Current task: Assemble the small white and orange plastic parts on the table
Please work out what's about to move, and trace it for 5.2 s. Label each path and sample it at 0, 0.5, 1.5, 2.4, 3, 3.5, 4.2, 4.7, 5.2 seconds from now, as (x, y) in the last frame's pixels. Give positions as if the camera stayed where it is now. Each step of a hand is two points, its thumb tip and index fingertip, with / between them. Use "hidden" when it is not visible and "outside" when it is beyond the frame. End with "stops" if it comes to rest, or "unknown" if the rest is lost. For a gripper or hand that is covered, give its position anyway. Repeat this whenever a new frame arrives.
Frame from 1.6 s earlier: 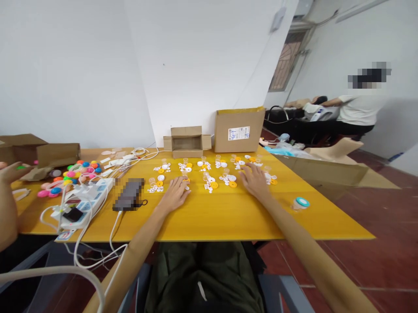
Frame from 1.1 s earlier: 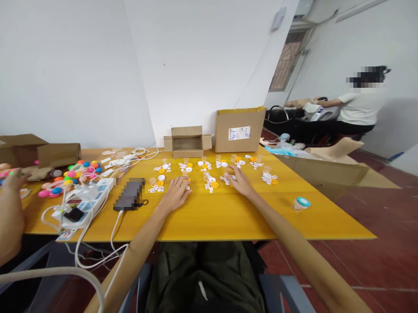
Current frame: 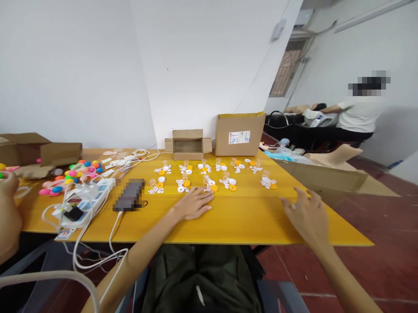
teal and white round plastic base: (290, 206) (276, 204) hidden hidden hidden hidden (217, 190) (209, 191) (205, 193)
left hand: (210, 208)/(216, 198) (221, 201)/(214, 178) (218, 187)/(213, 180) (215, 184)/(213, 181) (216, 185)/(214, 179) (211, 188)/(213, 178) (204, 183)/(204, 174) (210, 193)/(212, 184) (203, 191)/(206, 192)
right hand: (282, 195)/(290, 187) (267, 202)/(266, 192) (224, 184)/(230, 173) (228, 182)/(223, 181) (224, 187)/(217, 182) (224, 187)/(217, 180) (214, 191)/(208, 183) (204, 197)/(205, 182) (198, 197)/(202, 184)

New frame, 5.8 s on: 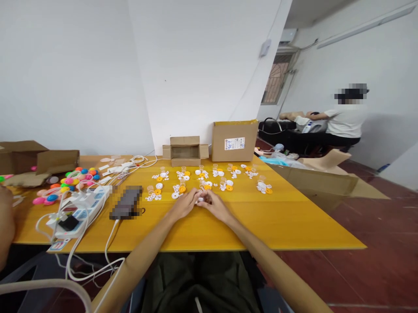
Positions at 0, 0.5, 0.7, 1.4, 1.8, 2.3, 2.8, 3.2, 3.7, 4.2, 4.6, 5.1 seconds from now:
right hand: (195, 203)/(199, 199) (197, 197)/(196, 198) (195, 201)/(196, 197) (196, 201)/(198, 197) (198, 198)/(198, 197) (195, 202)/(197, 196) (199, 198)/(200, 197) (215, 193)/(210, 187) (214, 196)/(210, 190) (213, 196)/(210, 191) (224, 189)/(221, 178) (227, 191)/(222, 186)

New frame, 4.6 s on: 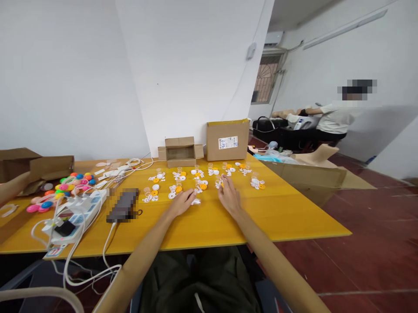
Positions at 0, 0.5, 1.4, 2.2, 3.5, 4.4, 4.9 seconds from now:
small clear plastic cup: hidden hidden (201, 200) (200, 199) (200, 199) (204, 197) (217, 198)
left hand: (197, 193)/(191, 201) (196, 194)/(193, 202) (203, 208)/(198, 200) (201, 205)/(198, 199) (203, 205)/(200, 196) (200, 204)/(198, 197) (197, 205)/(198, 200)
right hand: (219, 187)/(217, 176) (223, 189)/(218, 185) (199, 197)/(199, 199) (197, 202)/(196, 197) (198, 201)/(196, 198) (202, 199)/(201, 197) (215, 200)/(215, 199)

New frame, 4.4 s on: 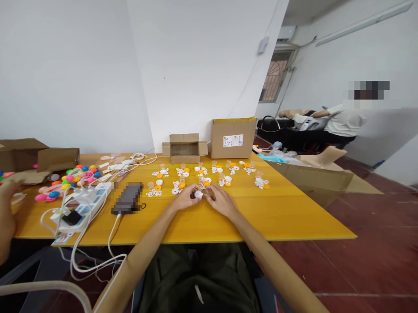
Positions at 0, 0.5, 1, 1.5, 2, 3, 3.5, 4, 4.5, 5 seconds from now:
small clear plastic cup: (207, 194) (219, 195) (238, 193) stops
right hand: (205, 196)/(203, 194) (218, 198)/(218, 196) (235, 191)/(236, 189) (201, 198)/(194, 198) (202, 198)/(198, 197) (204, 193)/(200, 191) (203, 192)/(203, 191) (205, 191)/(202, 187) (204, 194)/(201, 192) (202, 195)/(202, 194)

